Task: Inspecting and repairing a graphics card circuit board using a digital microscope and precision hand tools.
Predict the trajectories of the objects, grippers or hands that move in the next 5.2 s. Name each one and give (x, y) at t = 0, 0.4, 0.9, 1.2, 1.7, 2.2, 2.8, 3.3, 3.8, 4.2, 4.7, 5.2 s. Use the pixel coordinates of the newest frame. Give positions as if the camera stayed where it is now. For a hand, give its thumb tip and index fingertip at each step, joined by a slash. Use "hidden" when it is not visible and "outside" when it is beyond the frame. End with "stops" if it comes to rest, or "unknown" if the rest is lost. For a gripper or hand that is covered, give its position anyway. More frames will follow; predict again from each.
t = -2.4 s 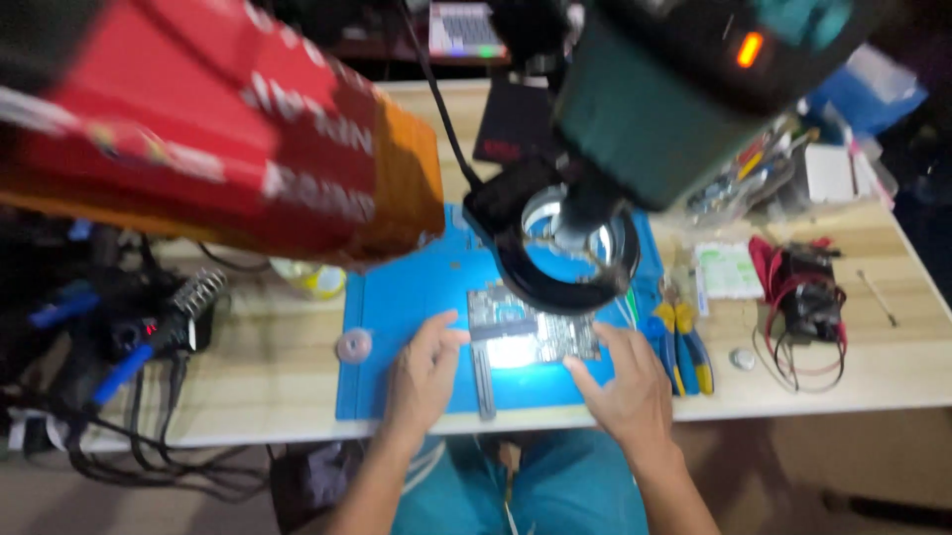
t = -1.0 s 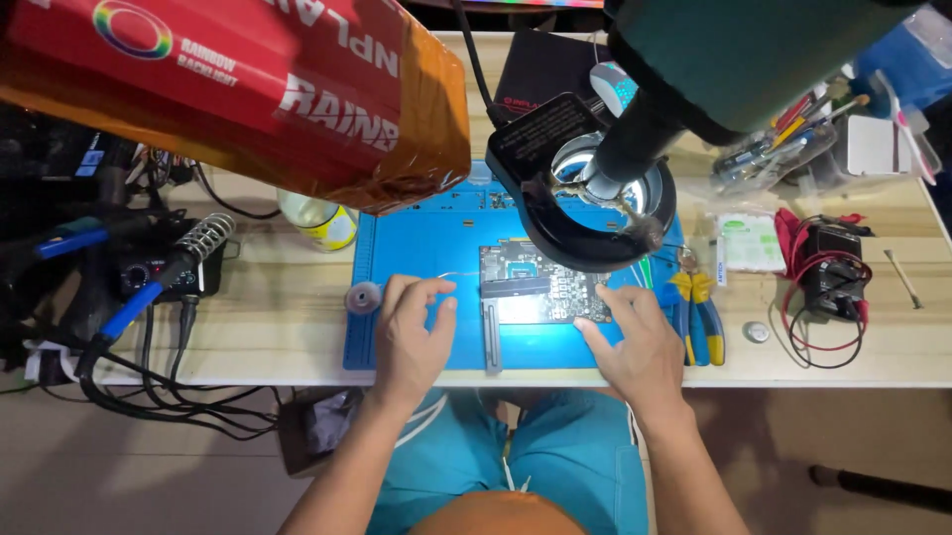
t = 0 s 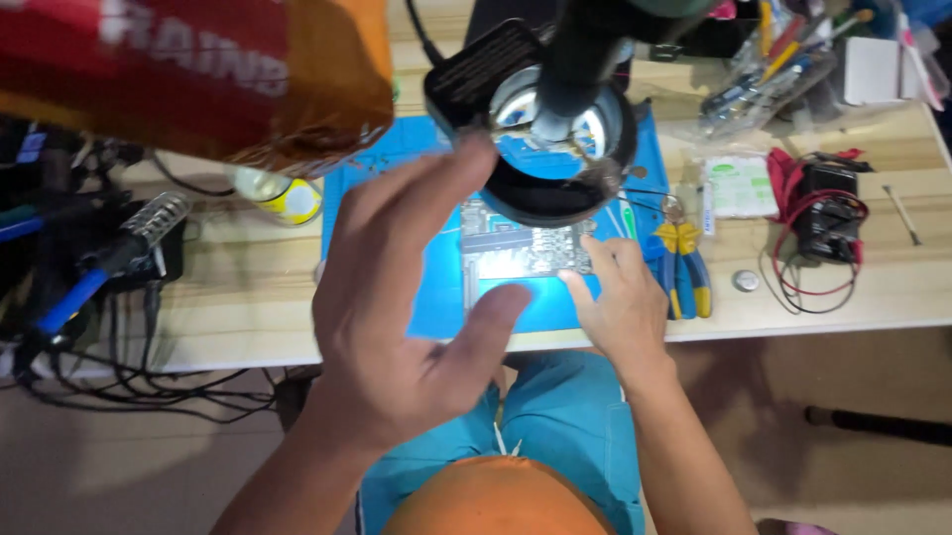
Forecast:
green and white toothbrush: (628, 218) (628, 218) (628, 218) (628, 218) (628, 232) (658, 247) (669, 229) (668, 215) (668, 204) (651, 224) stops
yellow and blue pliers: (681, 253) (681, 253) (681, 238) (697, 225) (713, 233) stops
left hand: (527, 282)/(486, 166) (417, 303)/(408, 271) (414, 283)/(414, 264) (413, 282)/(416, 264) (415, 282)/(419, 264) (413, 283)/(418, 265) (416, 284)/(420, 267) (418, 284)/(422, 268) (431, 286)/(429, 270) (442, 295)/(437, 263) (472, 337)/(451, 276) (474, 334)/(454, 276)
right hand: (571, 278)/(589, 240) (619, 265)/(640, 241) (657, 261)/(691, 230) (671, 250)/(696, 224) (646, 257)/(665, 249) (669, 253)/(674, 258) (678, 239)/(685, 243) (637, 239)/(646, 245) (674, 226)/(684, 229) (578, 259)/(593, 247) (554, 278)/(566, 253) (557, 275)/(564, 238)

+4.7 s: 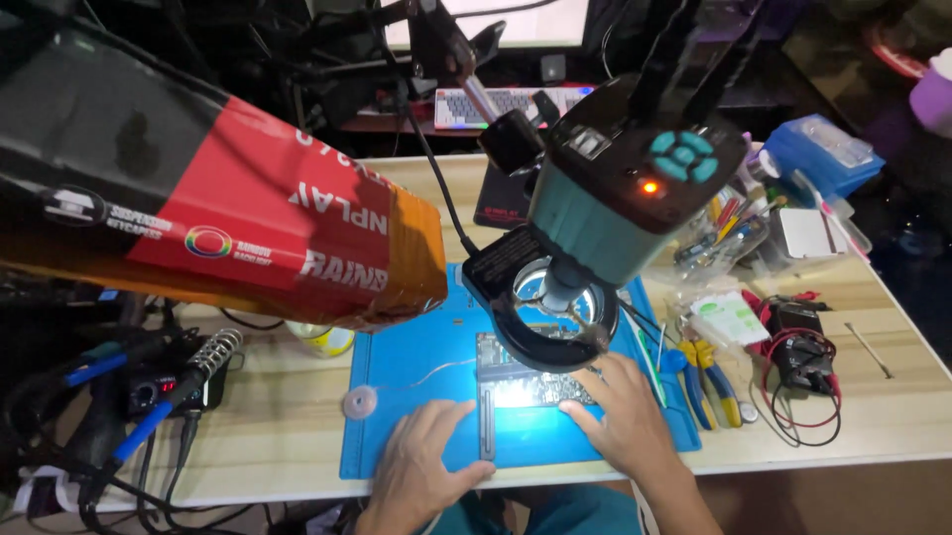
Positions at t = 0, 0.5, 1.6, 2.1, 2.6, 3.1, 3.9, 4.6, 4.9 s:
left hand: (489, 466)/(470, 404) (492, 463)/(472, 404) (495, 454)/(476, 409) (498, 456)/(479, 417) (497, 452)/(480, 417) (499, 455)/(485, 408) (512, 435)/(502, 407) stops
right hand: (564, 407)/(573, 383) (567, 403)/(570, 368) (572, 393)/(576, 361) stops

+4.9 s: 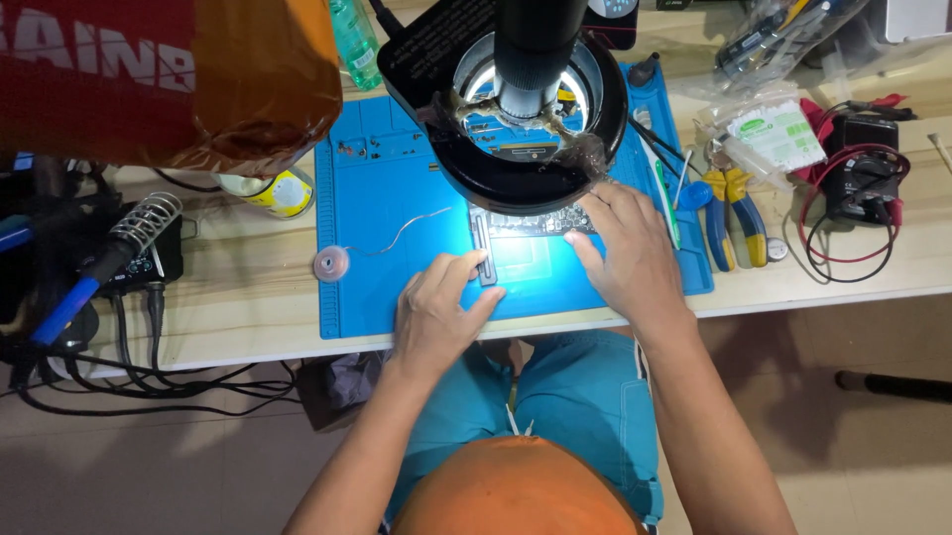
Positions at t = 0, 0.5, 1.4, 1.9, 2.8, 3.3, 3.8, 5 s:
graphics card circuit board: (530, 207) (529, 207) (534, 203) (535, 206) (548, 189) (552, 186) (548, 197) (524, 206)
left hand: (500, 291)/(486, 257) (496, 289)/(484, 260) (431, 269)/(437, 260) (427, 273)/(440, 263) (456, 273)/(461, 259) (455, 277)/(444, 264) (447, 282)/(440, 275) (435, 283)/(436, 276)
right hand: (566, 232)/(579, 201) (566, 233)/(580, 201) (579, 238)/(588, 208) (583, 247)/(593, 208) (588, 238)/(604, 200) (584, 240)/(600, 198) (577, 245)/(589, 204) (572, 240)/(567, 206)

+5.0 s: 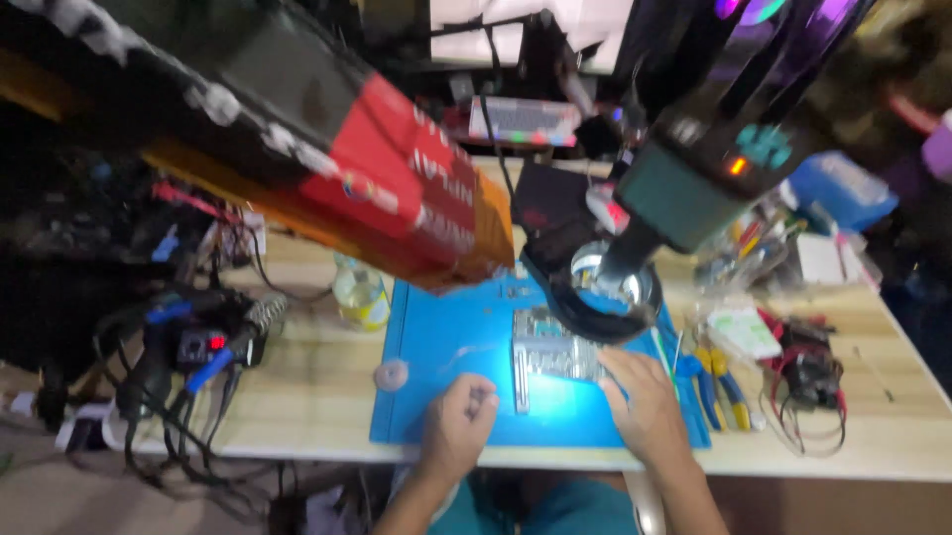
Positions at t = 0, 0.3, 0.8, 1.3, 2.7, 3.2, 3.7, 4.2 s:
flux syringe: (729, 343) (729, 343) (729, 343) (724, 340) (554, 440) (533, 422) (532, 405) (536, 396)
left hand: (492, 397)/(492, 392) (493, 400)/(491, 391) (496, 400)/(496, 394) (499, 399)/(498, 393) (548, 442)/(569, 402) (526, 420)/(542, 382) (520, 413)/(531, 374) (521, 411)/(531, 369)
right hand: (602, 379)/(598, 353) (606, 379)/(604, 361) (708, 399)/(703, 390) (740, 360)/(738, 337) (553, 466)/(561, 438) (537, 444)/(539, 412) (532, 418)/(535, 393) (536, 410)/(536, 383)

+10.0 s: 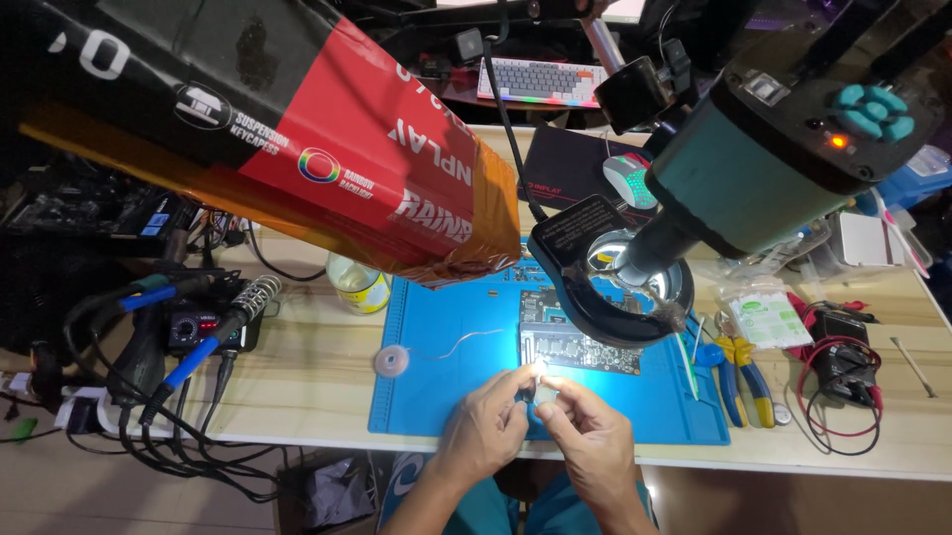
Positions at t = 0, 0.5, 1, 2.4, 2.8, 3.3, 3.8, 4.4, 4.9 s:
flux syringe: (544, 392) (552, 393) (575, 400) (571, 399) (570, 398) (571, 399) (572, 400) (573, 400) (582, 402)
left hand: (516, 404)/(537, 368) (519, 408)/(542, 369) (537, 413)/(558, 377) (534, 413)/(553, 377) (534, 413)/(552, 374) (534, 414)/(554, 376) (536, 415)/(555, 380) (537, 416)/(556, 378) (554, 422)/(572, 386)
right hand: (543, 407)/(545, 377) (553, 407)/(552, 378) (583, 413)/(575, 390) (577, 410)/(571, 385) (575, 410)/(569, 386) (575, 411)/(569, 386) (575, 410)/(568, 386) (577, 411)/(570, 385) (584, 415)/(578, 390)

